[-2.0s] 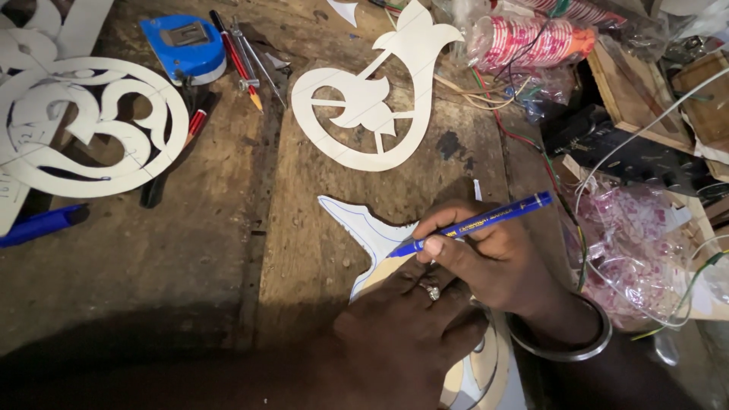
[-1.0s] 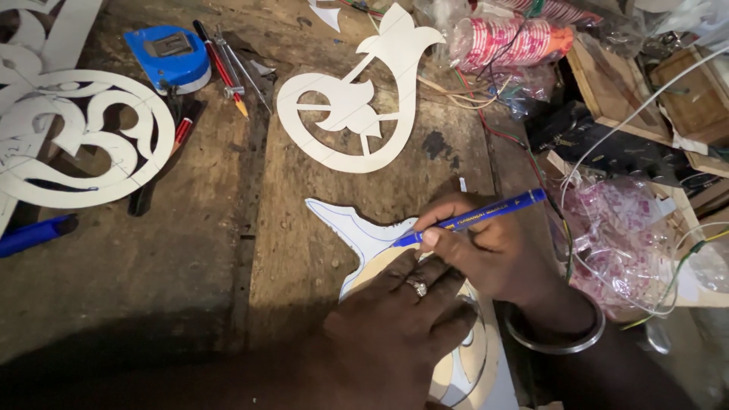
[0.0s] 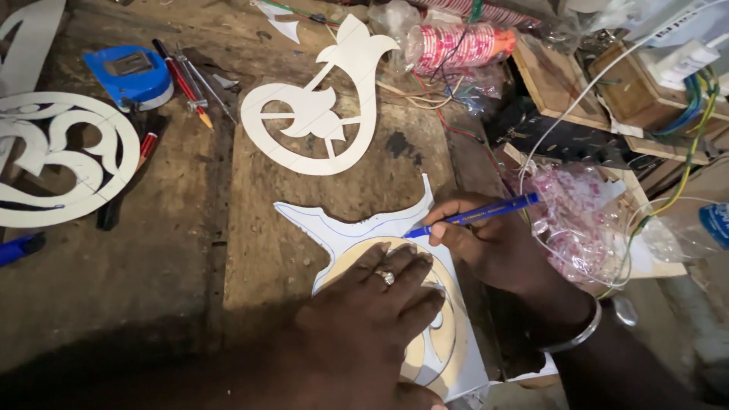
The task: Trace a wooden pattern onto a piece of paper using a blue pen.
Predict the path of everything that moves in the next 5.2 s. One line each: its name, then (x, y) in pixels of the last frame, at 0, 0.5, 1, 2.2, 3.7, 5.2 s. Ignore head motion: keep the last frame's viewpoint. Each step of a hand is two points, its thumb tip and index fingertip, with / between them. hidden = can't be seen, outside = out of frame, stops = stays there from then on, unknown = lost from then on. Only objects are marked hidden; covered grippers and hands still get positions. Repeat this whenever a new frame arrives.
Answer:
blue marker pen: (472, 216) (504, 237) (525, 261) (551, 363) outside outside
left hand: (427, 408)/(430, 295) outside/(439, 304) outside/(441, 300) (439, 389)/(444, 305) (439, 387)/(439, 301) (434, 392)/(436, 295)
right hand: (434, 233)/(429, 228) (467, 250)/(462, 243) (484, 270)/(478, 267) (499, 373)/(503, 354) outside/(525, 409) outside

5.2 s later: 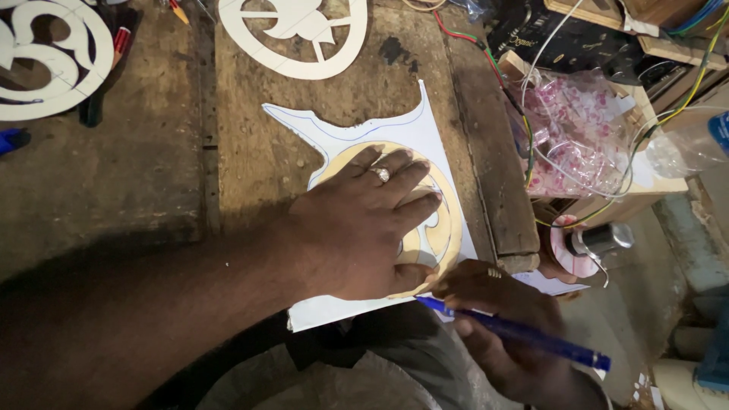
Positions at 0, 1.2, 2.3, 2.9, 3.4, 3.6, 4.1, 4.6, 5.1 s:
blue marker pen: (511, 330) (522, 322) (496, 337) (554, 303) (509, 276) (500, 270) (496, 269) (506, 234) (502, 200)
left hand: (428, 271)/(433, 191) (430, 272)/(432, 191) (423, 277)/(432, 193) (431, 264)/(437, 195) (410, 247)/(435, 195) (406, 240)/(434, 195) (401, 240)/(434, 193) (412, 252)/(433, 198) (418, 238)/(431, 173)
right hand: (460, 322)/(452, 300) (467, 315)/(459, 296) (436, 329)/(435, 306) (505, 291)/(490, 278) (460, 292)/(446, 273) (450, 285)/(438, 269) (444, 284)/(437, 268) (456, 246)/(453, 244) (452, 213)/(454, 211)

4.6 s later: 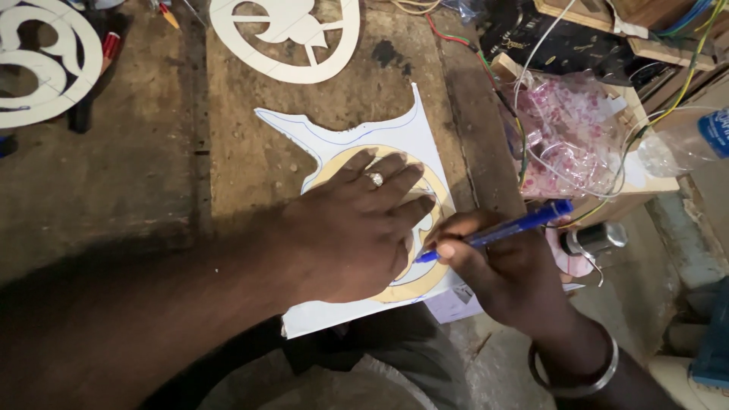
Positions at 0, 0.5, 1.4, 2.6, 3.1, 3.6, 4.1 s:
blue marker pen: (493, 235) (489, 200) (493, 180) (504, 222) (503, 224) (502, 227) (502, 231)
left hand: (401, 255)/(421, 200) (407, 240)/(418, 175) (402, 240)/(415, 171) (403, 239)/(417, 186) stops
right hand: (444, 248)/(442, 245) (440, 215)/(442, 212) (444, 191)/(446, 185) (458, 229)/(450, 223) (457, 231)/(450, 223) (451, 234)/(446, 225) (454, 239)/(448, 232)

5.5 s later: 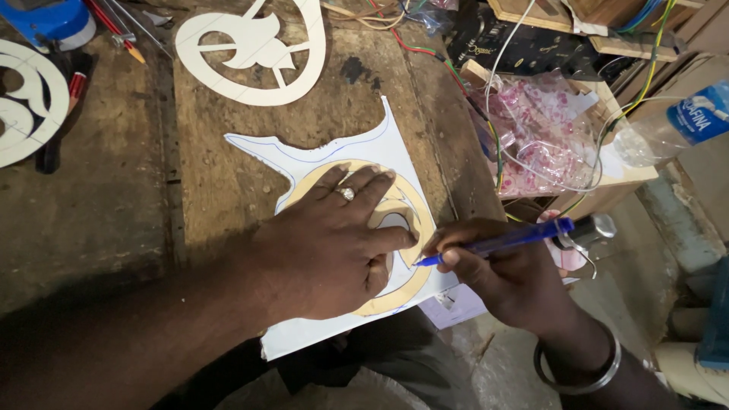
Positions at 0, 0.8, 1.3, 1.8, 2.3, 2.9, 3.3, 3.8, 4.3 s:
blue marker pen: (493, 245) (488, 245) (491, 222) (491, 260) (456, 303) (516, 266) (498, 209) (475, 194) (481, 202)
left hand: (378, 265)/(404, 234) (375, 265)/(401, 235) (375, 265)/(403, 235) (376, 268)/(403, 236) (378, 278)/(397, 244) (375, 263)/(402, 229) (380, 255)/(395, 211) (376, 264)/(404, 226) (375, 258)/(403, 222)
right hand: (450, 258)/(441, 249) (444, 262)/(434, 253) (450, 235)/(444, 237) (437, 275)/(434, 265) (398, 322)/(395, 298) (469, 260)/(463, 242) (452, 215)/(450, 200) (429, 204)/(423, 197) (437, 213)/(432, 205)

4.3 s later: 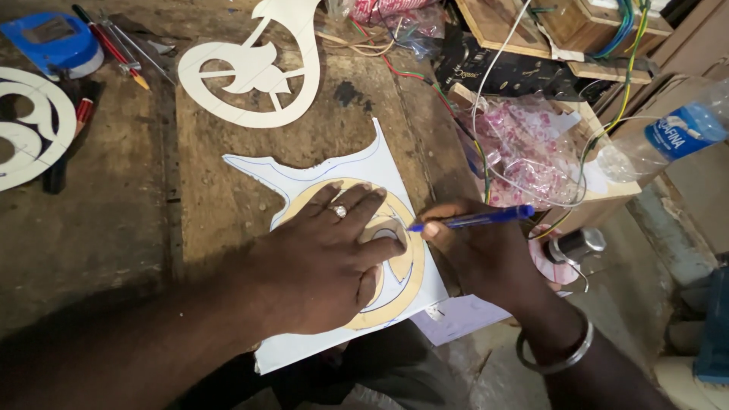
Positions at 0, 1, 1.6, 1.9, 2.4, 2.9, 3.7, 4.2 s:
blue marker pen: (469, 220) (446, 183) (449, 192) (453, 193) (452, 192) (452, 185) (439, 180) (427, 177)
right hand: (428, 231)/(423, 223) (406, 198)/(407, 198) (408, 207)/(409, 207) (413, 209)/(415, 204) (412, 209)/(414, 206) (409, 196)/(407, 196) (398, 192)/(399, 191) (387, 192)/(388, 188)

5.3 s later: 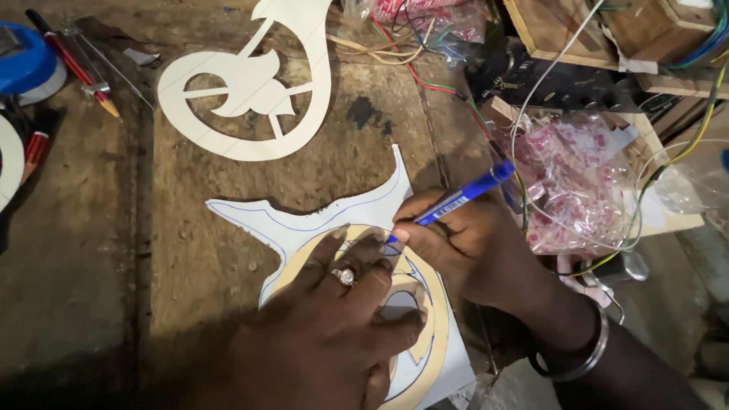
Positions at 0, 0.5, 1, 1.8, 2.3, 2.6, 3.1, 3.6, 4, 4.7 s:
blue marker pen: (450, 205) (451, 213) (448, 216) (458, 322) (443, 322) (442, 326) (463, 269) (453, 263) (461, 261) (468, 272)
left hand: (387, 361)/(411, 320) (384, 363)/(409, 320) (384, 361)/(409, 319) (385, 363)/(413, 325) (391, 354)/(399, 309) (363, 340)/(346, 277) (364, 333)/(347, 280) (364, 334)/(350, 262) (362, 334)/(343, 275) (363, 333)/(341, 275)
right hand: (400, 234)/(399, 226) (397, 237)/(398, 234) (394, 242)/(397, 239) (416, 300)/(409, 282) (410, 305)/(413, 285) (406, 312)/(406, 292) (404, 281)/(391, 260) (396, 275)/(385, 263) (403, 278)/(394, 266) (411, 286)/(404, 276)

